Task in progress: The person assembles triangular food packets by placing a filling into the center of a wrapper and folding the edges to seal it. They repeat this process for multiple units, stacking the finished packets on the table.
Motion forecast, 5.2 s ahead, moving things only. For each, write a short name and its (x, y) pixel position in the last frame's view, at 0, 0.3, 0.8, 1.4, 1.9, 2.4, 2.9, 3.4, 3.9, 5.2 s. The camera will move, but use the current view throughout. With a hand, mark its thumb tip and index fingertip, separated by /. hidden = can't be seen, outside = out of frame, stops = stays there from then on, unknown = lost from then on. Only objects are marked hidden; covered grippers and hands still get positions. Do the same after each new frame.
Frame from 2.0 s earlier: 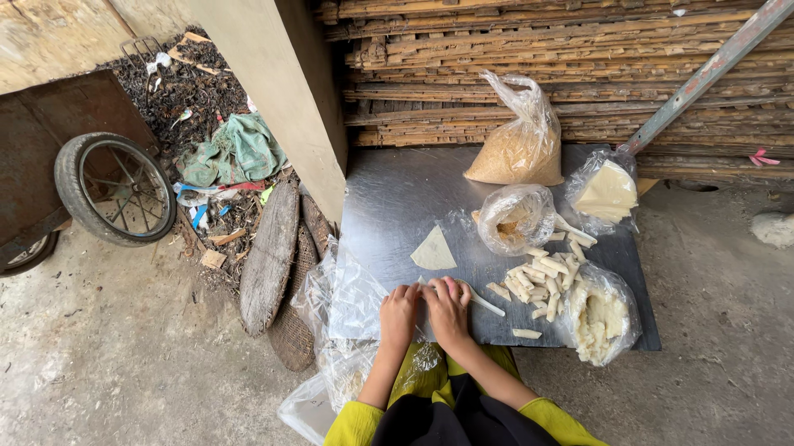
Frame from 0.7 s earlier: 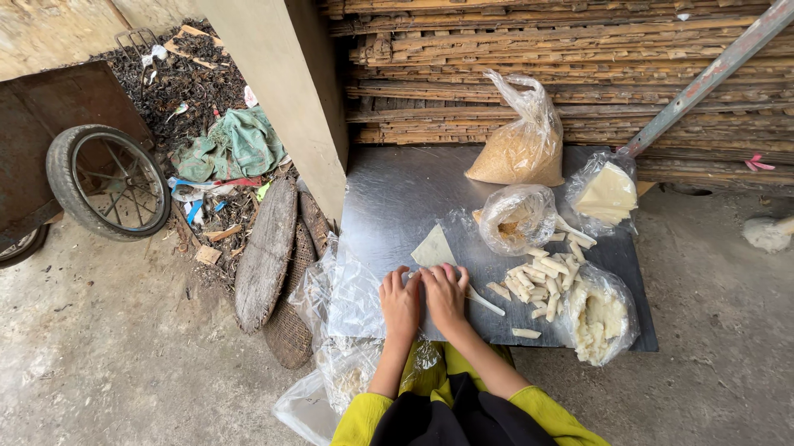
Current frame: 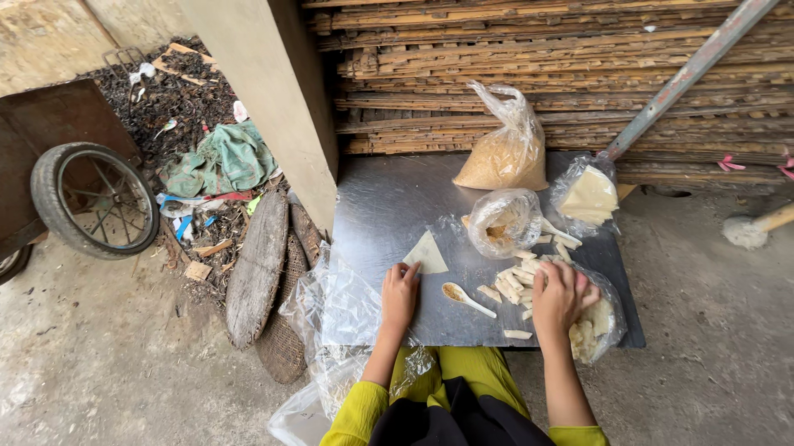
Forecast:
pale pastry wrapper: (426, 255) (426, 255) (426, 255) (435, 252) (433, 254) (434, 262) (428, 306) (426, 308) (429, 307) (424, 300)
white soup spoon: (466, 299) (469, 300) (518, 265) (519, 236) (519, 270) (502, 289) (456, 310) (444, 312) (441, 312) (474, 298)
left hand: (416, 280)/(418, 265) (421, 268)/(423, 261) (423, 270)/(423, 266) (425, 264)/(428, 253) (421, 265)/(424, 259) (429, 269)/(426, 267) (420, 328)/(423, 317) (415, 325)/(413, 320) (415, 329)/(417, 319) (419, 327)/(420, 319)
right hand: (539, 271)/(544, 266) (480, 309)/(488, 299) (530, 283)/(531, 276) (522, 241)/(525, 237) (530, 287)/(534, 278) (515, 305)/(517, 296) (470, 320)/(470, 311) (458, 321)/(457, 310) (458, 324)/(459, 312) (428, 325)/(430, 308)

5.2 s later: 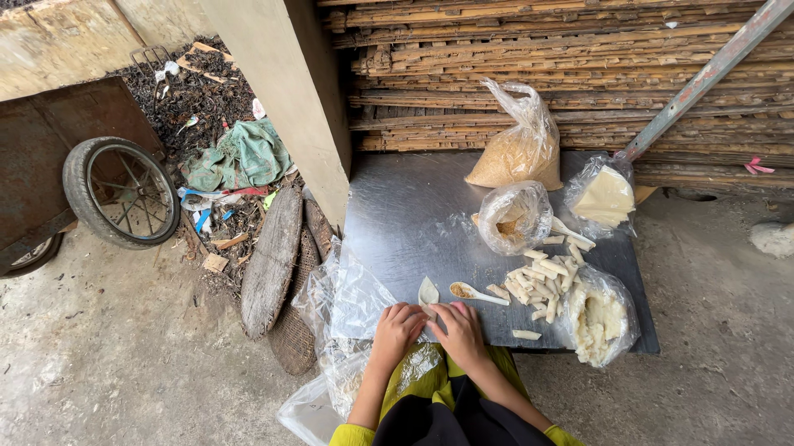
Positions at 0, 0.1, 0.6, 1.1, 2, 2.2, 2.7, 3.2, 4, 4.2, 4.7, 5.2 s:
pale pastry wrapper: (428, 297) (428, 296) (426, 292) (425, 294) (427, 290) (426, 289) (427, 288) (427, 285) (373, 298) (304, 342) (320, 332) (342, 330)
empty clear plastic bag: (349, 306) (349, 306) (349, 306) (349, 306) (349, 306) (349, 306) (349, 306) (349, 306) (349, 306) (349, 306) (393, 238) (425, 190)
left hand: (422, 324)/(423, 316) (422, 318)/(421, 313) (423, 304)/(422, 301) (421, 306)/(422, 300) (420, 302)/(422, 296) (420, 299)/(422, 293) (420, 295)/(423, 289) (421, 290)/(422, 279) (374, 308)/(369, 293) (306, 353)/(298, 342) (323, 343)/(317, 331) (344, 340)/(336, 327)
right hand: (431, 322)/(433, 305) (430, 320)/(433, 305) (431, 300)/(432, 297) (430, 303)/(428, 294) (434, 302)/(429, 291) (432, 300)/(429, 291) (434, 293)/(430, 287) (435, 290)/(429, 280) (442, 318)/(440, 301) (415, 333)/(422, 312) (451, 193)/(452, 193) (454, 174)/(466, 142)

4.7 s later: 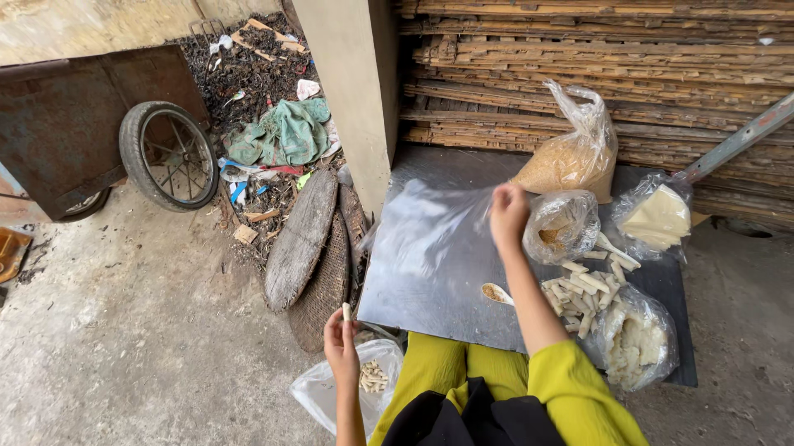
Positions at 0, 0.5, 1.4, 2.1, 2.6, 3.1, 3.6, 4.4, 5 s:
pale pastry wrapper: (346, 312) (367, 314) (557, 298) hidden hidden hidden hidden hidden hidden
empty clear plastic bag: (432, 229) (468, 186) (465, 194) (465, 194) (465, 194) (455, 174) (446, 143) (448, 219) (475, 204)
left hand: (348, 324)/(343, 311) (369, 324)/(362, 310) (446, 335)/(437, 314) (418, 333)/(415, 318) (443, 239)/(438, 234) (433, 204)/(432, 212) (375, 173)/(385, 179) (409, 246)/(396, 241) (489, 231)/(495, 215)
right hand: (497, 192)/(497, 192) (501, 173)/(517, 142) (548, 284)/(551, 278) (679, 192)/(698, 204) (634, 177)/(656, 155) (491, 158)/(484, 167) (512, 133)/(501, 143) (485, 239)/(467, 221) (471, 252)/(474, 233)

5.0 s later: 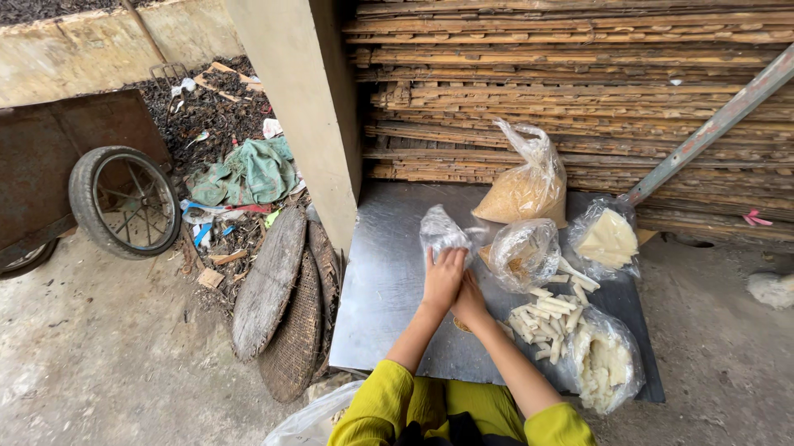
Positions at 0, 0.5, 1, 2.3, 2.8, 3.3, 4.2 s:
empty clear plastic bag: (444, 239) (444, 251) (444, 235) (420, 203) stops
clear bag of triangular wrappers: (605, 239) (605, 239) (605, 239) (416, 232) (411, 239) (424, 256) (420, 257)
left hand: (459, 264)/(463, 248) (443, 287)/(452, 267) (415, 231)/(415, 229) (356, 330)/(354, 320) (383, 316)/(383, 302) (394, 269)/(397, 264) (355, 282)/(357, 279)
right hand: (444, 285)/(445, 266) (468, 278)/(459, 256) (519, 287)/(519, 268) (418, 233)/(424, 218) (426, 232)/(427, 224) (445, 231)/(440, 232) (455, 298)/(457, 280)

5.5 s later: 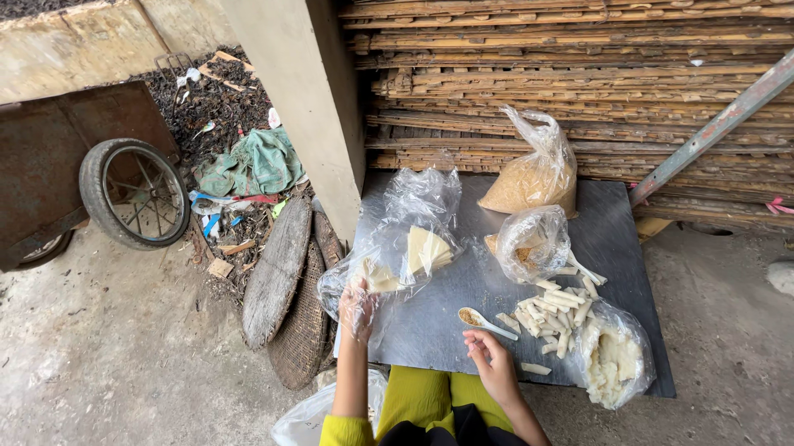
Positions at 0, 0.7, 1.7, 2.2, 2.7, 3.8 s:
clear bag of triangular wrappers: (424, 251) (425, 255) (426, 254) (412, 254) (404, 251) (397, 234)
small stack of triangular wrappers: (376, 278) (417, 368) (440, 348) (434, 340) (429, 341) (434, 338)
left hand: (359, 280)/(361, 273) (421, 391)/(411, 381) (381, 278)/(373, 267) (357, 270)/(375, 255) (353, 274)/(367, 263) (386, 243)/(392, 235)
right hand: (471, 346)/(465, 334) (430, 363)/(412, 353) (442, 341)/(449, 316) (444, 303)/(447, 293) (436, 324)/(434, 326) (408, 246)/(404, 241)

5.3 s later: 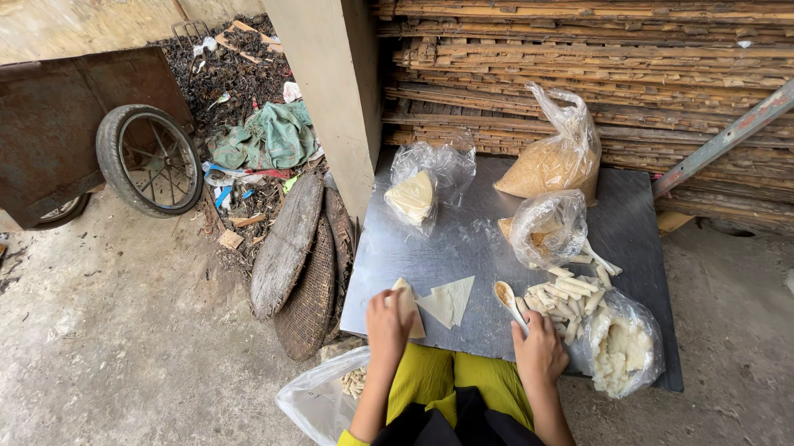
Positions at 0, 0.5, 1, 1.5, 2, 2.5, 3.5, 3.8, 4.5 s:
thin triangular wrapper: (459, 295) (459, 295) (463, 255) (460, 237) stops
thin triangular wrapper: (437, 305) (435, 325) (432, 328) (439, 331) (459, 264) (459, 247) stops
left hand: (414, 314)/(398, 286) (421, 324)/(420, 317) (421, 325)/(418, 318) (434, 325)/(428, 321) (446, 276)/(442, 262) (412, 346)/(411, 328) (405, 348)/(403, 320) (403, 344)/(402, 323) (400, 323)/(399, 320)
right hand: (515, 326)/(529, 317) (463, 326)/(470, 308) (470, 243)/(471, 244) (470, 253)/(470, 248) (463, 264)/(464, 265) (460, 261)/(459, 260) (457, 273)/(455, 267) (480, 283)/(474, 275) (514, 300)/(522, 290)

